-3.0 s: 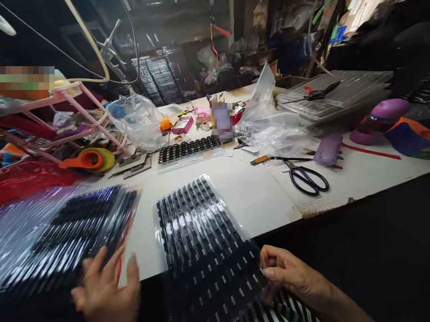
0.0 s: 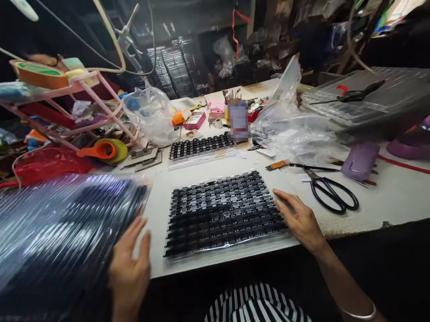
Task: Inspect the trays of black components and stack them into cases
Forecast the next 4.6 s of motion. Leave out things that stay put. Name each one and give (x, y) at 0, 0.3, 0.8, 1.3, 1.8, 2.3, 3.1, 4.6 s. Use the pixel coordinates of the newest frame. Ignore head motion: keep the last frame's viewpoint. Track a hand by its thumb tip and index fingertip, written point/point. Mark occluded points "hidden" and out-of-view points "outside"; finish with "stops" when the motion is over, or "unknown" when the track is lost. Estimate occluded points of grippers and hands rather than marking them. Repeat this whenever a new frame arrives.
left hand: (143, 237)/(141, 222) (178, 230)/(174, 211) (209, 243)/(200, 210) (222, 204)/(214, 180) (222, 196)/(216, 178) (210, 197)/(204, 178) (218, 197)/(214, 180) (188, 237)/(183, 215)

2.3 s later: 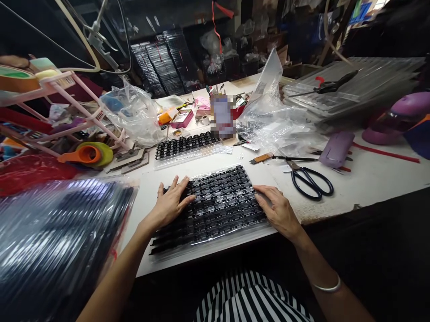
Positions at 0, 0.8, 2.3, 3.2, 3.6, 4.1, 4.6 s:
clear plastic tray of black components: (208, 207) (210, 205) (209, 207) (209, 207) (208, 207) (203, 211) (210, 234)
left hand: (194, 194)/(189, 176) (203, 193)/(199, 177) (172, 234)/(168, 214) (163, 239)/(157, 219) (157, 241)/(152, 221) (142, 248)/(147, 231) (129, 278)/(137, 262)
right hand: (257, 196)/(252, 188) (257, 196)/(252, 188) (257, 198)/(253, 189) (258, 199)/(254, 190) (258, 198)/(254, 189) (258, 205)/(255, 194) (286, 228)/(282, 213)

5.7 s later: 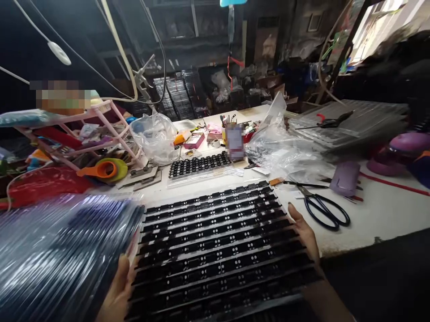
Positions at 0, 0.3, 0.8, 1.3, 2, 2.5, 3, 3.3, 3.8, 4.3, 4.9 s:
clear plastic tray of black components: (215, 246) (216, 246) (216, 247) (218, 248) (217, 250) (220, 238) (221, 242) (218, 246) (217, 246) (218, 247) (214, 246)
left hand: (123, 260)/(141, 237) (141, 249)/(155, 236) (151, 258)/(152, 244) (152, 254)/(155, 240) (153, 261)/(158, 244) unknown
right hand: (283, 204)/(270, 200) (269, 210)/(259, 204) (269, 209)/(257, 202) (270, 214)/(261, 202) (270, 214)/(264, 203) (278, 210)/(265, 198) (278, 212)/(266, 201) (276, 209)/(263, 200) (274, 209)/(262, 203) (273, 206)/(258, 201) (271, 207)/(257, 202)

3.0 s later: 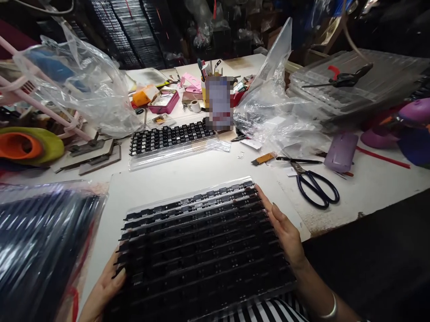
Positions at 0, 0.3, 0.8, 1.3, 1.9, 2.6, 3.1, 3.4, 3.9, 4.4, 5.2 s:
clear plastic tray of black components: (202, 243) (199, 245) (197, 250) (198, 247) (193, 246) (197, 241) (197, 244) (201, 243) (194, 233) stops
right hand: (273, 203)/(258, 187) (272, 199)/(254, 186) (268, 199)/(252, 188) (268, 197)/(248, 186) (266, 199)/(247, 188) (271, 198)/(250, 187) (271, 199)/(250, 188) (270, 200)/(250, 191) (265, 198)/(248, 190) (268, 200)/(250, 192) (271, 199)/(249, 189)

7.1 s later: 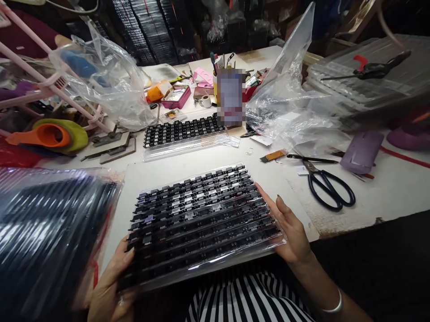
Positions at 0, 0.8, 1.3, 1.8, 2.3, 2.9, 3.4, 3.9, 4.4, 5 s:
clear plastic tray of black components: (200, 221) (202, 217) (201, 211) (199, 210) (195, 210) (195, 204) (196, 201) (197, 202) (198, 204) (194, 205)
left hand: (135, 249)/(130, 229) (136, 249)/(137, 226) (132, 254)/(130, 228) (130, 253)/(129, 228) (128, 249)/(126, 231) (123, 250)/(125, 231) (126, 251)/(124, 228) stops
right hand: (278, 195)/(255, 184) (279, 196)/(257, 188) (269, 202)/(260, 192) (266, 202)/(256, 193) (268, 199)/(256, 186) (267, 200)/(256, 186) (267, 199)/(256, 190) (267, 201)/(258, 193) (270, 203)/(261, 192) (271, 202)/(259, 197)

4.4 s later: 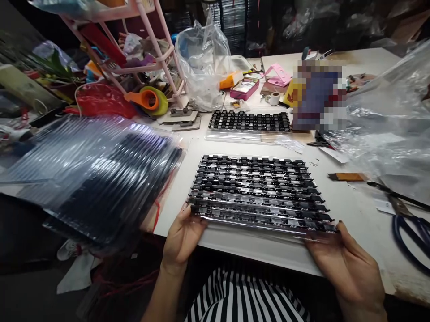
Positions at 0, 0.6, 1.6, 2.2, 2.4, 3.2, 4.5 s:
left hand: (191, 205)/(192, 190) (191, 205)/(197, 192) (182, 197)/(189, 186) (181, 197)/(190, 186) (182, 198)/(190, 189) (179, 204)/(194, 197) (185, 202)/(196, 200)
right hand: (335, 221)/(328, 206) (340, 220)/(326, 210) (345, 219)/(328, 211) (355, 222)/(332, 219) (358, 225)/(333, 225) (348, 225)/(322, 222) (348, 225)/(317, 227)

